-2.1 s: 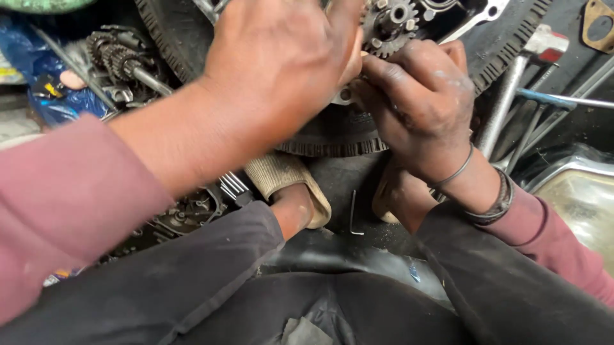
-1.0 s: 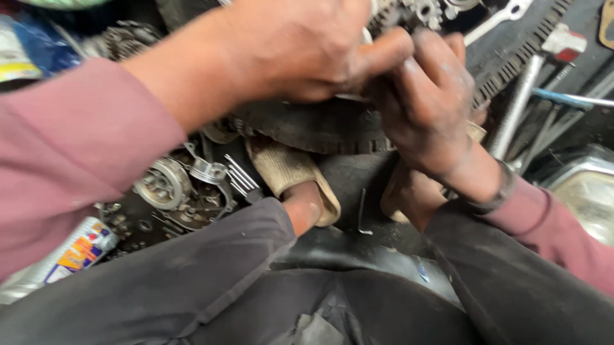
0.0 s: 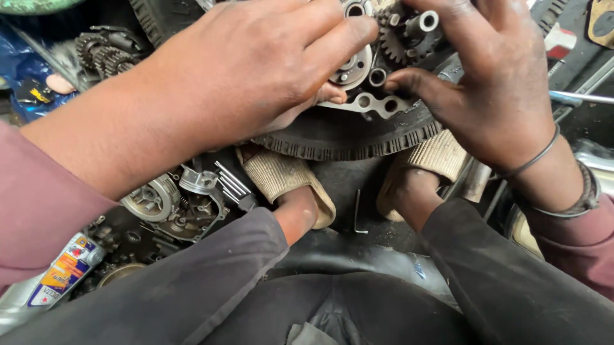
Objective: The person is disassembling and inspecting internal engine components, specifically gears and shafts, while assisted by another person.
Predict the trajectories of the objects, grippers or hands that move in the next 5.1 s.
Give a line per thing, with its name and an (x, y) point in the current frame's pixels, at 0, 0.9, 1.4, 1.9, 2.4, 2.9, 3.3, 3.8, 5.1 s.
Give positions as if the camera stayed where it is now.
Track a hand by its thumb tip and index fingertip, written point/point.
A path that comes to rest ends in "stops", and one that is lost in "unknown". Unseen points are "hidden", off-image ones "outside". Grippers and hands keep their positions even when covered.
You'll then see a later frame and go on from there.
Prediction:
grooved steel gear shift drum: (351, 63) (347, 61) (334, 79) (331, 76) (330, 81) (335, 52) (327, 28) hidden (324, 84)
left hand: (329, 89)/(365, 21) (329, 95)/(345, 32) (302, 91)/(347, 35) (311, 103)/(339, 52) (306, 107)/(341, 50) (324, 111)/(343, 43) (308, 124)/(359, 28) (302, 86)/(353, 2) (285, 96)/outside
right hand: (404, 84)/(429, 18) (411, 80)/(433, 14) (403, 112)/(428, 64) (382, 111)/(379, 78) (378, 116)/(375, 78) (377, 110)/(380, 73) (376, 110)/(380, 74) (402, 99)/(417, 52) (386, 79)/(333, 56)

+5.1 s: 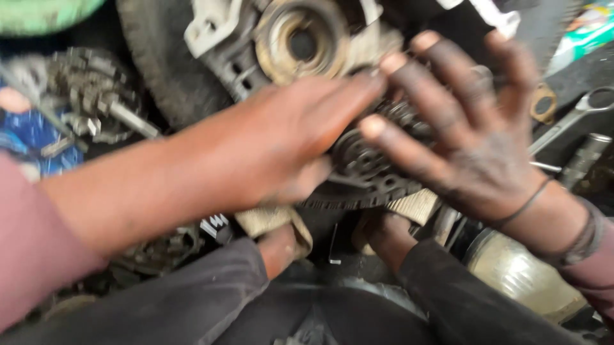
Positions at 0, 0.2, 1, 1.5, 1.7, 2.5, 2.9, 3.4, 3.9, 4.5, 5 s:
grooved steel gear shift drum: (361, 153) (355, 147) (352, 136) (386, 145) (387, 135) (390, 134) (391, 138) (379, 146) (382, 149) (378, 156) (355, 153)
left hand: (318, 155)/(385, 76) (329, 175)/(374, 97) (338, 177)/(376, 107) (363, 183)/(407, 129) (359, 187)/(405, 140) (360, 192)/(405, 161) (356, 185)/(399, 159) (355, 197)/(388, 162) (379, 169)/(386, 160) (378, 157)/(394, 157) (351, 200)/(379, 158)
right hand: (400, 144)/(364, 125) (395, 147)/(351, 127) (388, 166)/(388, 151) (403, 162)/(398, 152) (399, 166)/(396, 158) (396, 172)/(395, 161) (396, 172)/(404, 167) (398, 173)/(391, 159) (396, 174)/(392, 160) (394, 177)/(392, 166) (403, 196)/(409, 171)

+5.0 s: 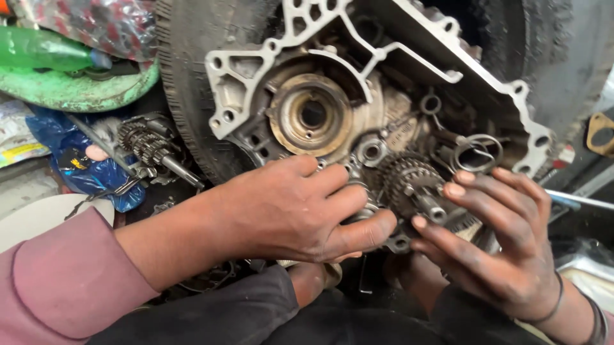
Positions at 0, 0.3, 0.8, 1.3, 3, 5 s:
grooved steel gear shift drum: (363, 206) (365, 231) (378, 194) (376, 196) hidden hidden
left hand: (357, 251)/(385, 214) (352, 256)/(380, 209) (387, 224)/(392, 229) (382, 214)/(387, 218) (194, 301)/(187, 284) unknown
right hand: (417, 244)/(420, 225) (405, 239)/(407, 224) (406, 231)/(395, 215) (421, 248)/(407, 224) (393, 217)/(390, 197) (394, 211)/(386, 198)

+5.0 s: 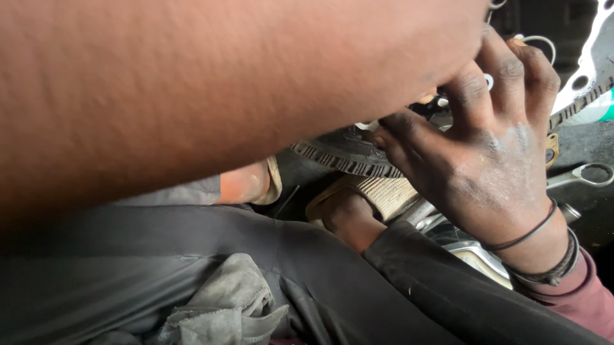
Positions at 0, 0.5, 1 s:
right hand: (390, 141)/(397, 119) (399, 148)/(412, 119) (444, 147)/(432, 119)

